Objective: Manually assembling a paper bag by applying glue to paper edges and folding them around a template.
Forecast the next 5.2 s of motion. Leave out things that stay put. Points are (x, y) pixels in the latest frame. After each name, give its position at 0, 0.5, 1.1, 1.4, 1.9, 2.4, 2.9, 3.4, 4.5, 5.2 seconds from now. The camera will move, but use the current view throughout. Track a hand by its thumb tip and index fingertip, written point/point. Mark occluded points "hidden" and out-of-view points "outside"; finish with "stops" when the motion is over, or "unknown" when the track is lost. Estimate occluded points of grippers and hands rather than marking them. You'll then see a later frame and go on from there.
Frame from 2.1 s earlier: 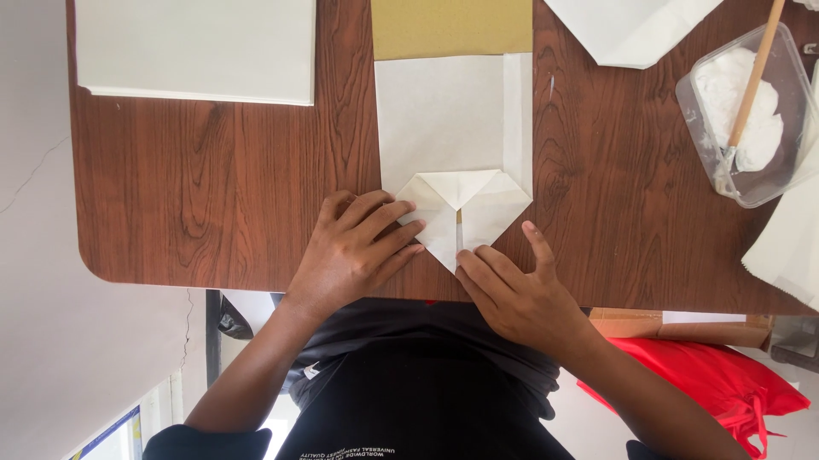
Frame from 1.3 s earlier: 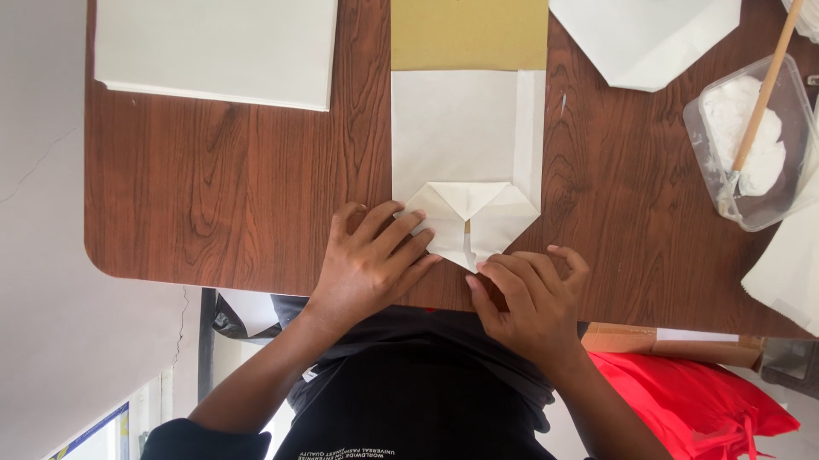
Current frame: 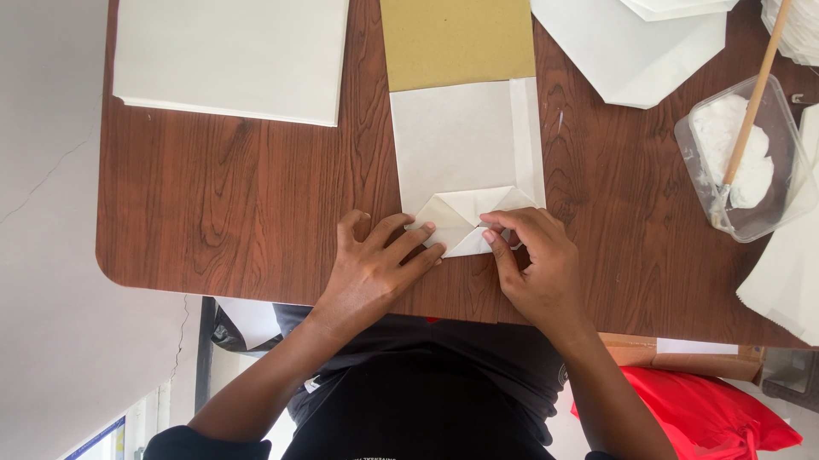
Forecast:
left hand: (430, 255)/(441, 249) (434, 255)/(445, 252) (442, 257)/(440, 255) (443, 253)/(440, 251) (444, 252)/(440, 251) (444, 247)/(440, 245) (452, 249)/(442, 247) (450, 237)/(442, 242) (454, 242)/(464, 223) (450, 245)/(462, 220)
right hand: (487, 231)/(481, 220) (491, 235)/(486, 239) (494, 238)/(489, 242) (494, 238)/(490, 242) (488, 228)/(487, 230) (487, 220)/(486, 216) (486, 217)/(490, 213) (482, 213)/(491, 211) (483, 206)/(529, 190) (476, 297)/(498, 247)

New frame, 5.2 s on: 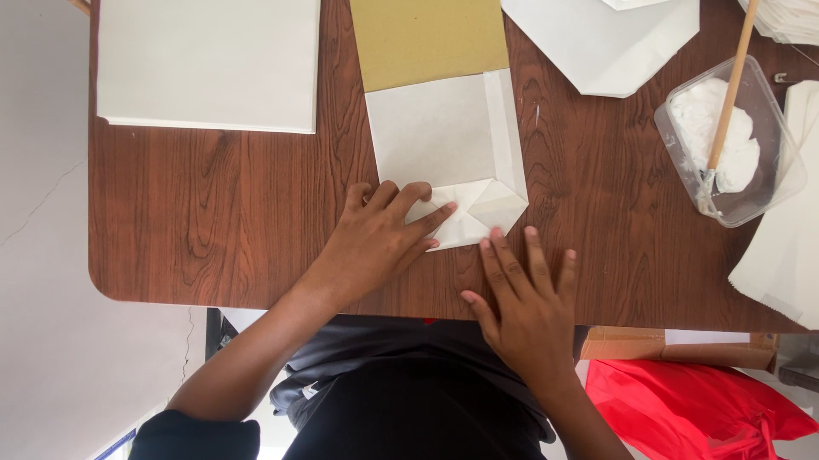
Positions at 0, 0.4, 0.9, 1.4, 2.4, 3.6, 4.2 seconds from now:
white paper bag: (447, 157) (446, 158) (446, 156) (441, 153) (439, 152) (445, 156) (467, 195)
yellow cardboard template: (431, 49) (431, 49) (431, 49) (431, 49) (431, 49) (426, 38) (459, 56)
left hand: (433, 240)/(444, 215) (432, 243)/(443, 214) (432, 240)/(446, 213) (425, 257)/(430, 192) (420, 247)/(437, 195) (433, 266)/(437, 243) (417, 277)/(418, 261)
right hand: (462, 291)/(482, 240) (514, 269)/(519, 238) (494, 262)/(501, 239) (517, 243)/(514, 225) (470, 208)/(457, 192) (498, 216)/(529, 196) (484, 269)/(542, 232)

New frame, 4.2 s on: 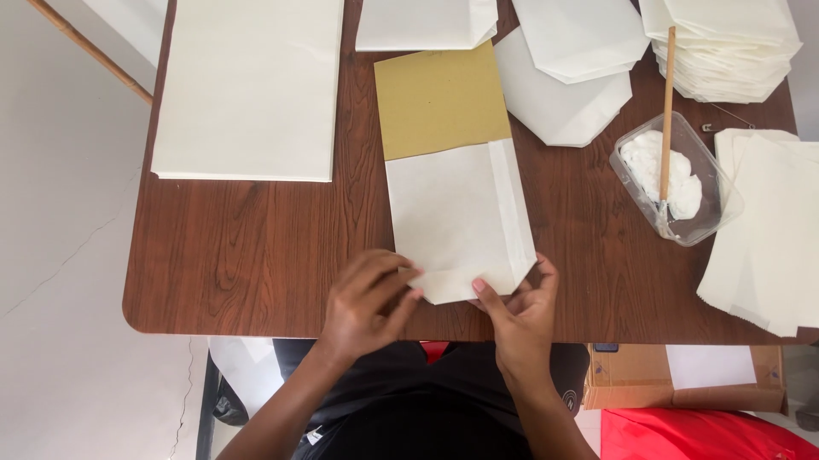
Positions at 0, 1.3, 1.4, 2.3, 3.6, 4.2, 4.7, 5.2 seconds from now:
white paper bag: (458, 220) (489, 258) (487, 261) (489, 271) (612, 177) (492, 155) (492, 153) (817, 14)
yellow cardboard template: (444, 115) (496, 78) (502, 77) (471, 20) (410, 193) stops
left hand: (420, 287)/(420, 274) (505, 138)/(480, 77) (508, 129)/(487, 80) outside (451, 280)/(471, 293) (445, 264)/(448, 276) (441, 246)/(440, 248) (366, 237)/(375, 231)
right hand: (478, 283)/(525, 252) (481, 334)/(469, 344) (478, 338)/(473, 357) (495, 347)/(489, 384) (528, 283)/(507, 303) (538, 252)/(521, 257) (536, 239)/(522, 237) outside

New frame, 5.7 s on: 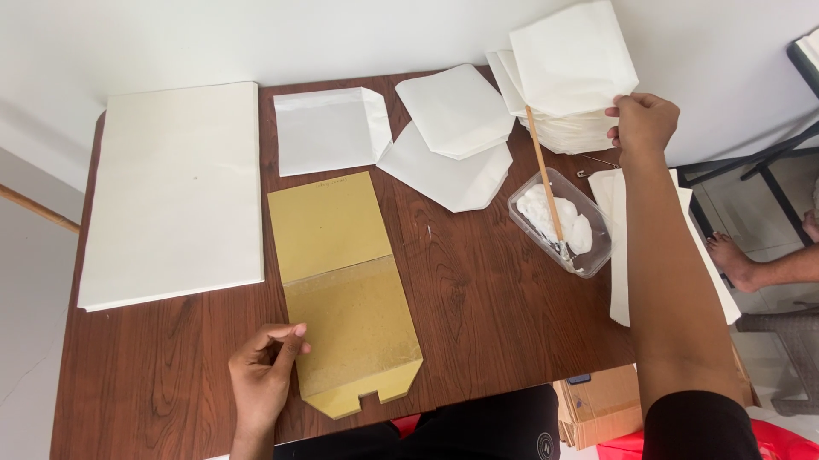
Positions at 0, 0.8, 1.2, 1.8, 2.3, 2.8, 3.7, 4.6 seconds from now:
white paper bag: (573, 57) (557, 86) (557, 86) (557, 86) (557, 86) (557, 86) (557, 86) hidden
white paper bag: (331, 130) (331, 130) (331, 130) (332, 119) (159, 333) (201, 334) (308, 282) (583, 77)
pair of white paper bags: (450, 134) (450, 134) (442, 146) (434, 165) (251, 274) (222, 331) (299, 295) (587, 78)
left hand: (303, 332)/(305, 333) (278, 216)/(263, 210) (323, 156)/(278, 158) (290, 123)/(282, 103) (135, 214)/(109, 203) (103, 299)/(194, 235) (297, 298)/(283, 296) (149, 405)/(175, 382)
right hand: (620, 101)/(618, 99) (491, 155)/(512, 160) (479, 132)/(508, 141) (512, 166)/(526, 155) (414, 233)/(420, 229) (370, 284)/(392, 244) (382, 317)/(385, 272) (612, 70)/(628, 88)

